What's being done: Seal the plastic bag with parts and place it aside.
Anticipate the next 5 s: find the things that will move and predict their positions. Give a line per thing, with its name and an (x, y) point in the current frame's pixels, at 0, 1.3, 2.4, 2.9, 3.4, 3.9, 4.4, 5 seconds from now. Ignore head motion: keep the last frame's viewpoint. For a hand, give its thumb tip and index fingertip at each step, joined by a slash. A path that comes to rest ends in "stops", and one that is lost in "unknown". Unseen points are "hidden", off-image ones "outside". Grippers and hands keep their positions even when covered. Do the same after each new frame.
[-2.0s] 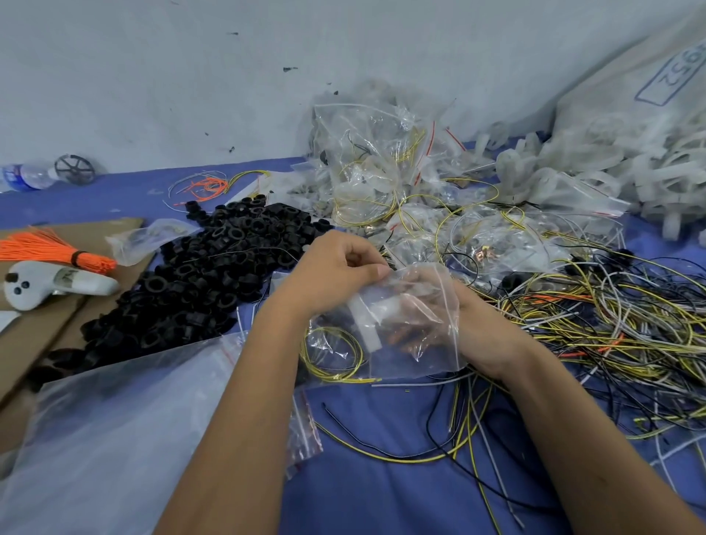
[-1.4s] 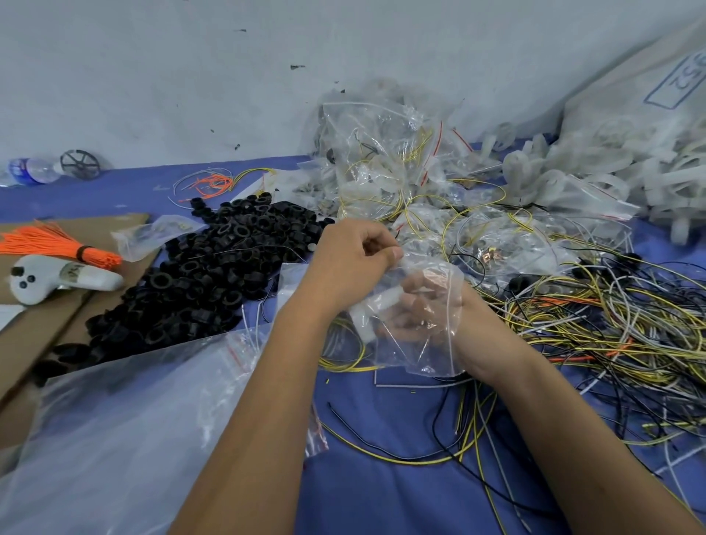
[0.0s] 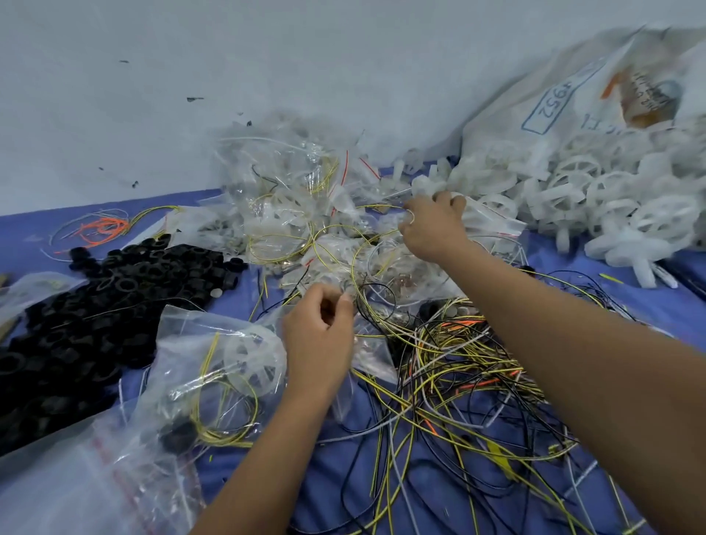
clear zip bag with yellow wire and parts: (237, 375) (206, 380) (202, 380) (218, 384) (267, 380) (268, 351) (295, 393) (349, 469)
white plastic spoked wheel: (252, 359) (183, 378) (185, 382) (215, 370) (255, 390) (262, 373) (263, 396) (327, 507)
white plastic spoked wheel: hidden (357, 290) hidden hidden hidden (295, 305) (315, 343) (345, 414)
left hand: (347, 293)/(351, 308) (312, 332)/(314, 335) (351, 317)/(355, 322) (373, 311)/(361, 320) (298, 314)/(290, 313) (245, 259)/(239, 287) (234, 270)/(240, 287) (273, 329)/(262, 345)
right hand: (404, 224)/(408, 209) (375, 296)/(373, 286) (324, 364)/(315, 360) (306, 364)/(295, 347) (307, 333)/(310, 355) (325, 312)/(352, 275) (322, 313)/(296, 331) (323, 349)/(321, 364)

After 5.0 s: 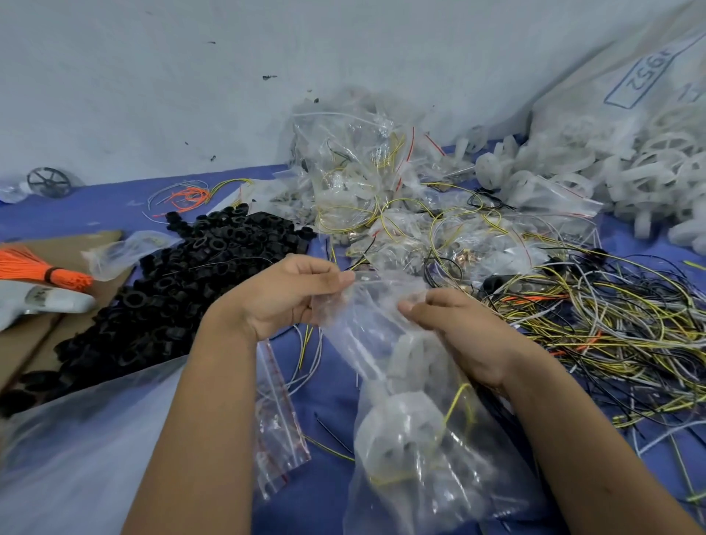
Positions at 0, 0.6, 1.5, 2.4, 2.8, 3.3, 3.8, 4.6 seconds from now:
clear zip bag with yellow wire and parts: (419, 408) (416, 410) (401, 389) stops
white plastic spoked wheel: (399, 436) (394, 419) (379, 378) stops
white plastic spoked wheel: (417, 362) (408, 356) (404, 327) stops
left hand: (357, 282)/(345, 296) (330, 293)/(328, 310) (396, 272)/(392, 254) (411, 274)/(406, 277) (407, 279)/(405, 280) (401, 279)/(397, 281) (396, 280)/(392, 284) (392, 286)/(389, 287)
right hand: (396, 305)/(394, 318) (434, 268)/(438, 288) (419, 276)/(420, 266) (418, 268)/(413, 270) (414, 271)/(410, 277) (418, 266)/(414, 273) (414, 269)/(413, 279) (410, 275)/(411, 282)

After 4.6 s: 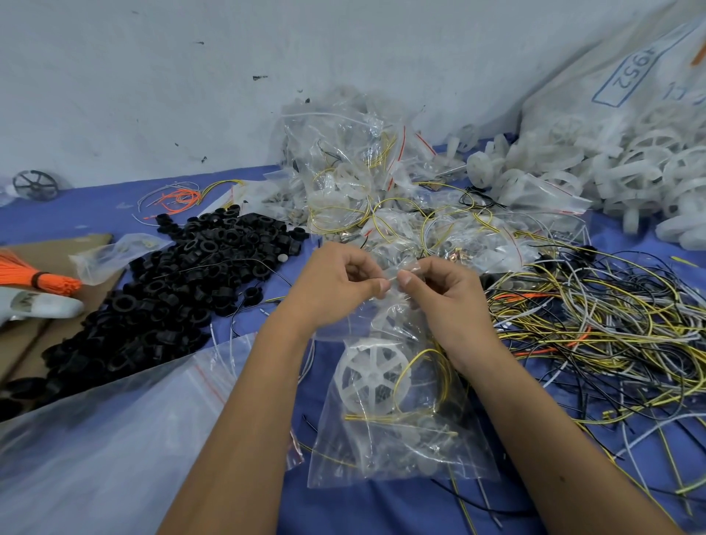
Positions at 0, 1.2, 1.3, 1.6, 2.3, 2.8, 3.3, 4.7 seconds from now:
clear zip bag with yellow wire and parts: (395, 388) (396, 384) (396, 384) (396, 384) (396, 385) (396, 382) (396, 379) (397, 368)
left hand: (384, 286)/(381, 287) (375, 289)/(374, 289) (377, 288)/(376, 288) (373, 290)/(372, 290) (362, 288)/(361, 286) (345, 284)/(342, 286) (328, 279)/(328, 280) (346, 262)/(362, 279)
right hand: (401, 275)/(403, 282) (394, 285)/(394, 284) (394, 283)/(393, 284) (390, 285)/(390, 284) (392, 284)/(394, 282) (399, 281)/(399, 282) (401, 278)/(401, 278) (438, 249)/(418, 270)

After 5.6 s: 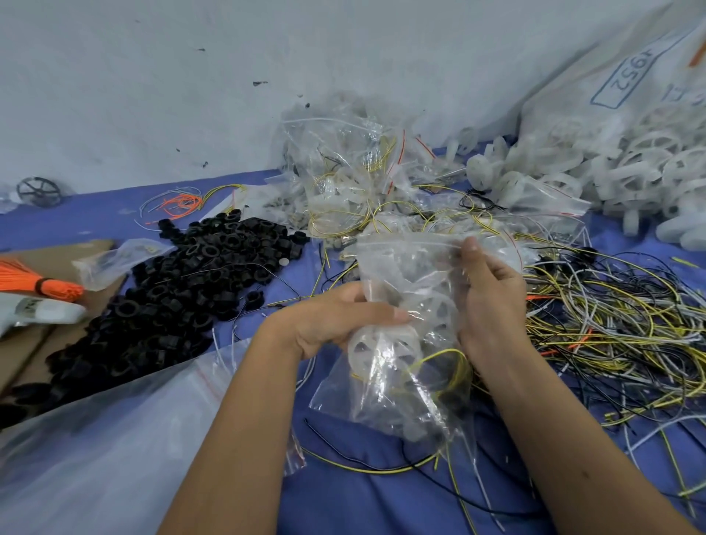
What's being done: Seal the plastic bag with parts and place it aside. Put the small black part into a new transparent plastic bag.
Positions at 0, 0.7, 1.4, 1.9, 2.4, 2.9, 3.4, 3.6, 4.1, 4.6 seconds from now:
clear zip bag with yellow wire and parts: (406, 342) (398, 222) (343, 131) (339, 135) stops
white plastic spoked wheel: (384, 353) (370, 238) hidden hidden hidden hidden hidden hidden hidden hidden
white plastic spoked wheel: (426, 315) (409, 201) hidden hidden hidden hidden hidden hidden hidden hidden
clear zip bag with red strip: hidden hidden hidden (164, 457) (169, 462) (254, 353) (253, 362) (250, 362) (253, 362) (250, 350)
left hand: (408, 322)/(410, 308) (341, 192)/(355, 220) (355, 164)/(354, 156) (234, 255)/(255, 266) (256, 267)/(265, 287) (307, 279)/(314, 299) (339, 287)/(323, 322) (336, 284)/(323, 323) (320, 305)/(318, 331) (337, 285)/(313, 312)
right hand: (462, 240)/(444, 250) (395, 253)/(443, 215) (369, 167)/(372, 170) (243, 385)/(286, 381) (244, 395)/(281, 389) (353, 318)/(356, 317) (349, 320)/(348, 297) (347, 319)/(348, 303) (351, 318)/(341, 308) (325, 346)/(321, 336)

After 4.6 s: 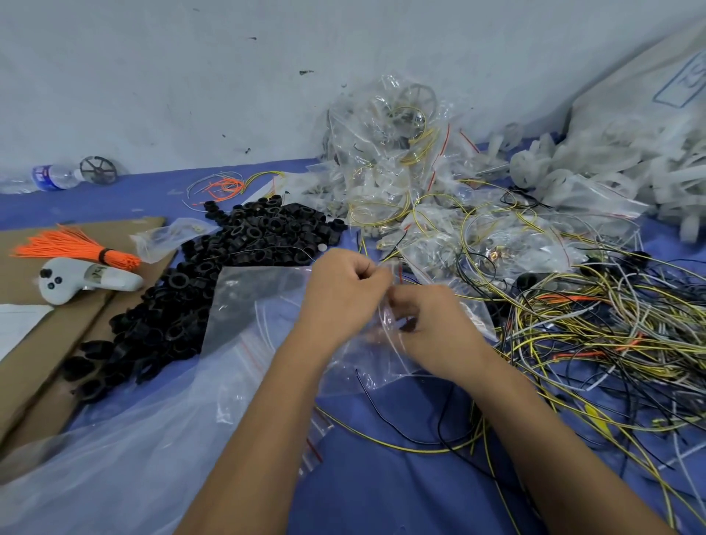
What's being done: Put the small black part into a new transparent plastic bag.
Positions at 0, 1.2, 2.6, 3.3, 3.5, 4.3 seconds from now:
clear zip bag with red strip: (298, 325) (313, 370) (313, 370) (310, 368) (309, 368) (328, 360)
left hand: (381, 272)/(360, 294) (304, 291)/(302, 273) (337, 282)/(341, 262) (352, 312)/(392, 299) (359, 321)/(406, 313) (400, 290)/(416, 288)
right hand: (366, 330)/(364, 319) (397, 296)/(393, 302) (417, 280)/(423, 268) (432, 257)/(412, 272) (424, 266)/(421, 269) (362, 343)/(377, 343)

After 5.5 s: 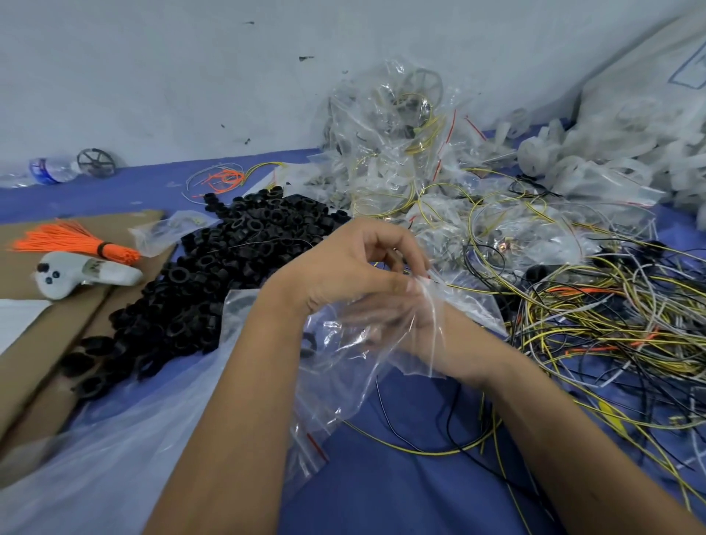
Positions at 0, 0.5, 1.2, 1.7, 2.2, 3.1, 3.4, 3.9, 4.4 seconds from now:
clear zip bag with red strip: (331, 347) (343, 363) (339, 366) (339, 366) (335, 361) (320, 340) (330, 323) (335, 297) (356, 357)
small black plastic ring: (308, 344) (320, 357) (321, 358) hidden hidden hidden hidden hidden hidden
small clear packet of parts: (436, 245) (436, 245) (472, 210) (436, 230) (443, 247) (406, 302) (406, 310) (402, 323) (383, 358)
left hand: (416, 289)/(417, 276) (392, 290)/(398, 282) (396, 300)/(413, 300) (416, 256)/(407, 251) (395, 248)/(406, 249) (380, 266)/(398, 261) (417, 278)/(425, 270) (437, 275)/(456, 269) (429, 280)/(449, 277)
right hand: (368, 333)/(359, 310) (425, 271)/(415, 275) (461, 242)/(473, 215) (454, 240)/(459, 219) (436, 253)/(447, 246) (401, 298)/(403, 300) (388, 308)/(405, 316) (400, 329)/(388, 292) (393, 322)/(396, 326)

